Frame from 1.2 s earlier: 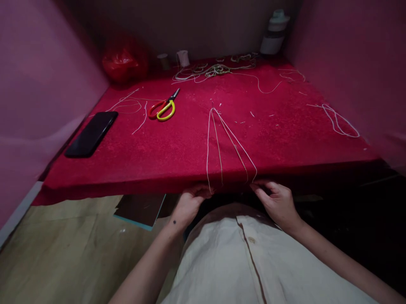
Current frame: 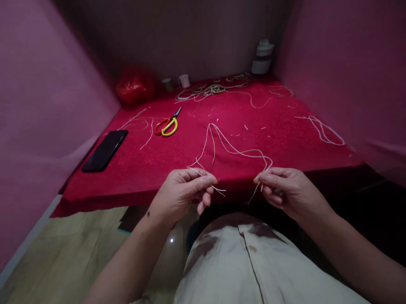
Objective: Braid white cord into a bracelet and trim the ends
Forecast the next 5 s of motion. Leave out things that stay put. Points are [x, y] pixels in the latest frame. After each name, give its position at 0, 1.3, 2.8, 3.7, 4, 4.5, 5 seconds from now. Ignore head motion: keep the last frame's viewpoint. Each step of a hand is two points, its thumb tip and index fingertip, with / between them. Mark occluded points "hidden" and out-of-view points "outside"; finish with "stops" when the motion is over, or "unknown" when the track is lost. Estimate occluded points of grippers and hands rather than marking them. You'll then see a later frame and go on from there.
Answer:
white cord: [223, 144] outside hidden hidden hidden hidden outside
right hand: [256, 176]/[255, 182] [261, 63]/[261, 58] unknown

